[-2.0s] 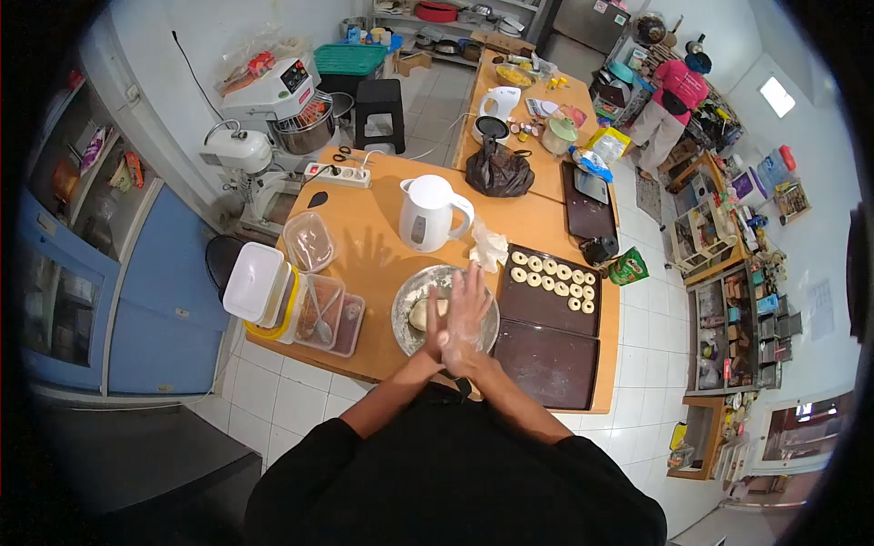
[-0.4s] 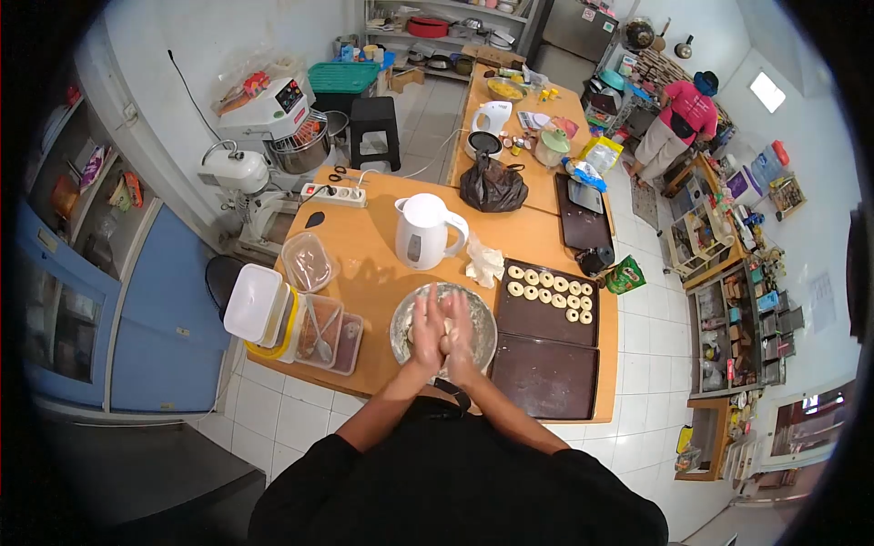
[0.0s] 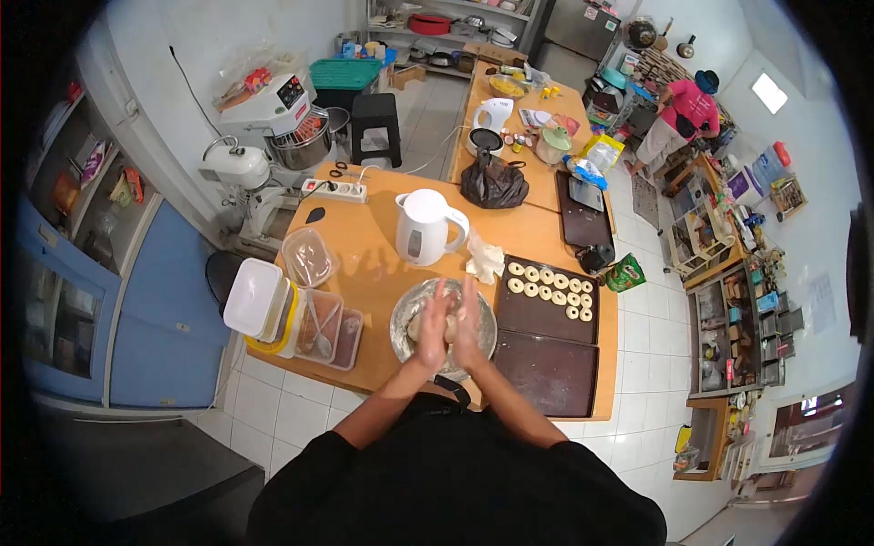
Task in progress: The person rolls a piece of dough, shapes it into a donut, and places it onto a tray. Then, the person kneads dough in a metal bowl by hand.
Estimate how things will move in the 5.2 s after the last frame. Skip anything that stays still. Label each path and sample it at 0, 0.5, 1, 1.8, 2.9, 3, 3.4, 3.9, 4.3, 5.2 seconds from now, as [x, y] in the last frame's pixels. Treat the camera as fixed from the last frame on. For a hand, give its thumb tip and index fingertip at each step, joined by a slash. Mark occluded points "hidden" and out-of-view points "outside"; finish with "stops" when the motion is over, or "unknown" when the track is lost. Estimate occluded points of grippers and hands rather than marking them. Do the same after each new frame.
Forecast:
left hand: [425, 298]/[442, 282] [454, 326]/[439, 272] [466, 351]/[438, 266] [411, 279]/[432, 245] [405, 289]/[436, 275] [401, 289]/[434, 275] [408, 292]/[441, 280] [432, 305]/[453, 291] [426, 298]/[452, 287] [404, 300]/[442, 283]
right hand: [457, 307]/[464, 274] [461, 317]/[480, 267] [485, 306]/[477, 266] [467, 301]/[458, 264] [449, 307]/[447, 272] [448, 305]/[446, 276] [453, 304]/[452, 281] [469, 289]/[468, 271] [462, 297]/[461, 268] [448, 325]/[462, 278]

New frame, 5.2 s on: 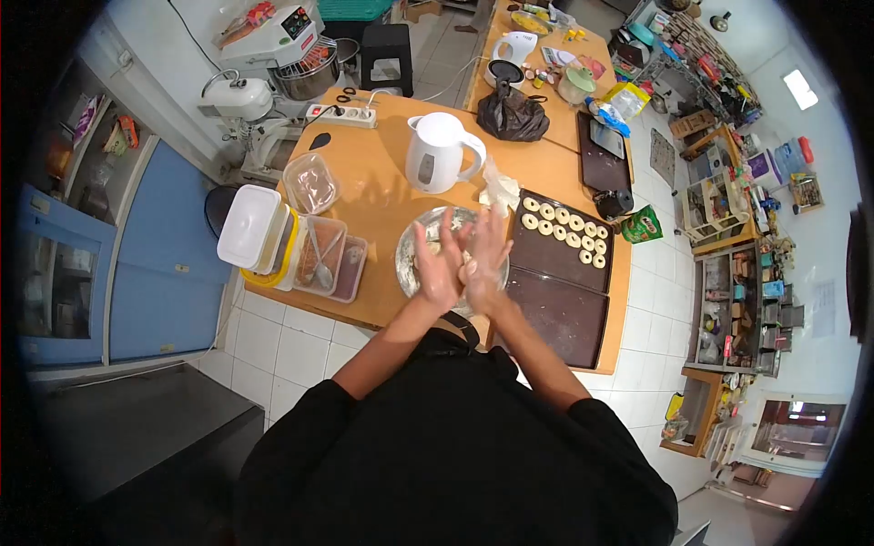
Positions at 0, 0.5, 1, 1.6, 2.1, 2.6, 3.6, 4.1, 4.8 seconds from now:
left hand: [414, 224]/[456, 209] [429, 225]/[469, 206] [413, 216]/[458, 188] [431, 215]/[477, 195] [432, 215]/[491, 203] [425, 223]/[488, 215] [421, 226]/[480, 210] [416, 230]/[475, 214] [434, 227]/[488, 220]
right hand: [463, 254]/[480, 204] [489, 245]/[504, 190] [442, 262]/[463, 203] [447, 247]/[463, 191] [465, 220]/[470, 177] [472, 203]/[472, 172] [458, 225]/[455, 192] [443, 230]/[438, 204] [471, 210]/[462, 185]

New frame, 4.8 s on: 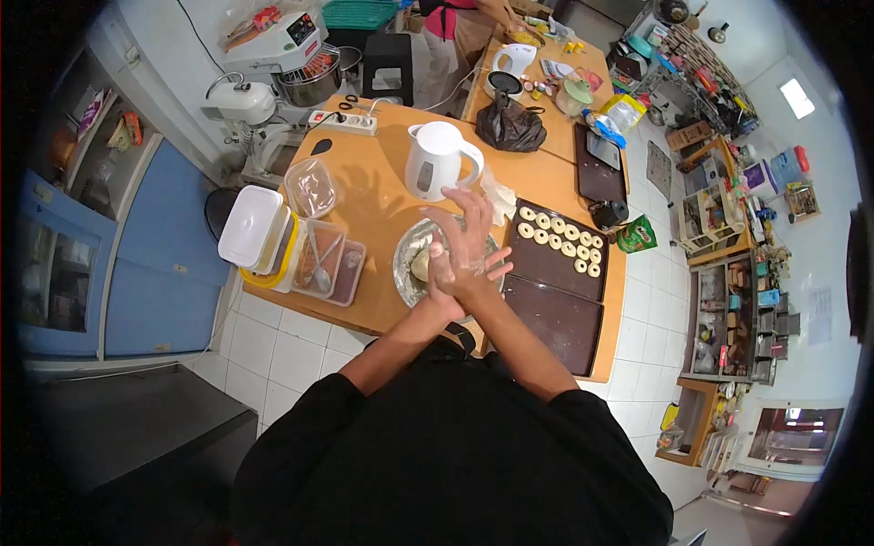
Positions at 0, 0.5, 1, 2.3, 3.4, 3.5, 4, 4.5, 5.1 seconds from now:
small piece of dough: hidden [453, 286] [453, 283] [461, 286] [432, 260] [432, 261] stops
left hand: [431, 231]/[485, 226] [421, 227]/[478, 221] [421, 228]/[475, 222] [424, 226]/[482, 222] [382, 215]/[444, 197] [383, 215]/[445, 196] [383, 215]/[443, 197] [391, 215]/[449, 200] [381, 218]/[435, 200]
right hand: [469, 213]/[460, 190] [456, 227]/[453, 203] [458, 201]/[447, 182] [460, 220]/[455, 198] [448, 277]/[444, 254] [445, 284]/[442, 258] [444, 301]/[440, 264] [440, 301]/[444, 258] [433, 301]/[439, 261]

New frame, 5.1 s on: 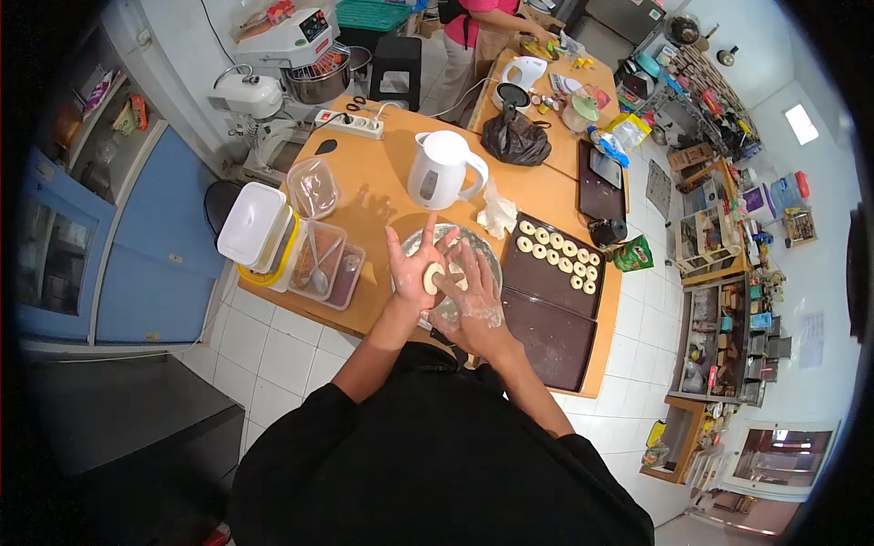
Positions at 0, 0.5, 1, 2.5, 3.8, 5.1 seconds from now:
small piece of dough: [434, 278] [434, 274] [436, 272] [469, 264] [462, 266] [461, 257]
left hand: [384, 226]/[439, 210] [387, 226]/[443, 209] [390, 223]/[443, 210] [463, 271]/[469, 269] [458, 263]/[456, 248] [449, 255]/[453, 251]
right hand: [432, 312]/[440, 272] [431, 314]/[442, 270] [431, 310]/[442, 273] [476, 268]/[475, 255] [469, 266]/[472, 253] [471, 261]/[479, 249]

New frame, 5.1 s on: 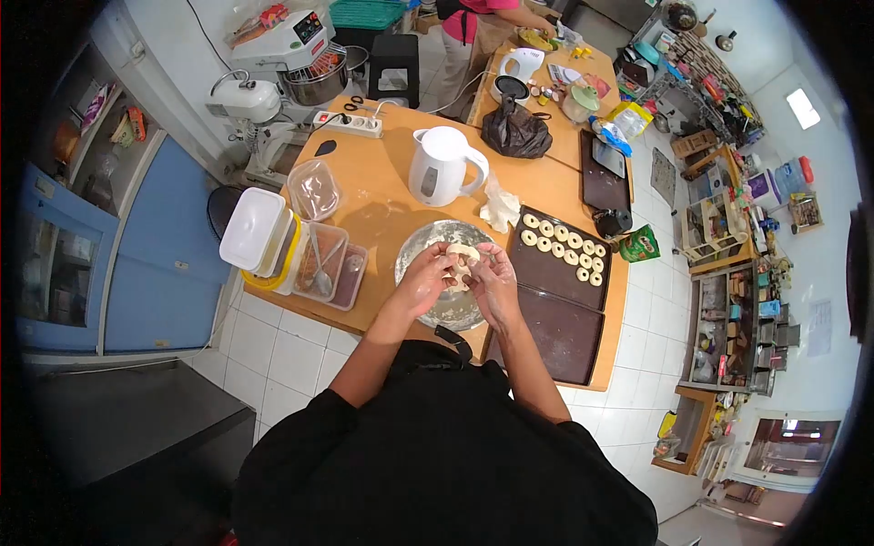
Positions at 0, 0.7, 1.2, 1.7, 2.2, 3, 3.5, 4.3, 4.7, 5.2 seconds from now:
right hand: [473, 257]/[480, 245] [473, 257]/[477, 246] [468, 258]/[462, 256] [475, 257]/[470, 252] stops

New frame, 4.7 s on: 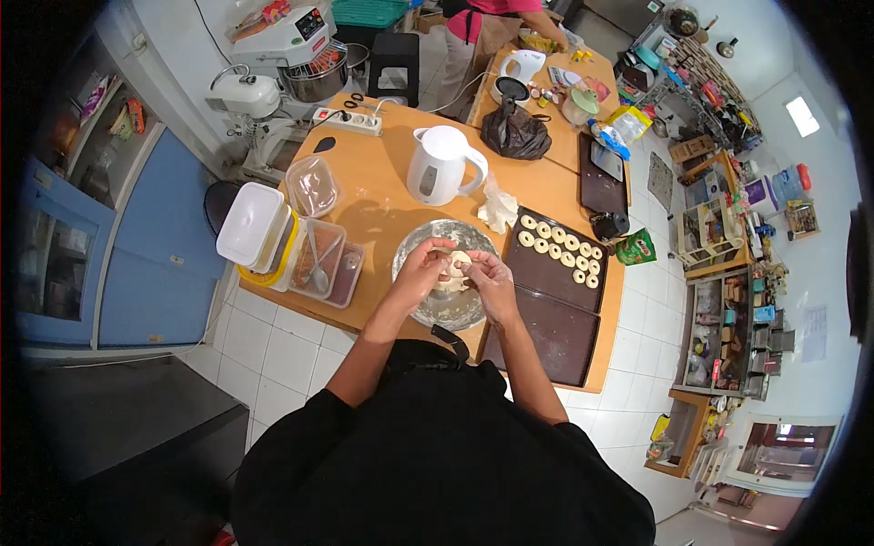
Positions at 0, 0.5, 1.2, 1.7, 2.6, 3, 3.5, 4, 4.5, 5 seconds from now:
left hand: [449, 258]/[453, 243] [453, 259]/[456, 245] [459, 267]/[461, 249] [459, 268]/[460, 253] [455, 271]/[458, 250] [460, 272]/[459, 253] [451, 267]/[455, 248] [449, 264]/[453, 249] [450, 268]/[454, 249] [457, 272]/[457, 257]

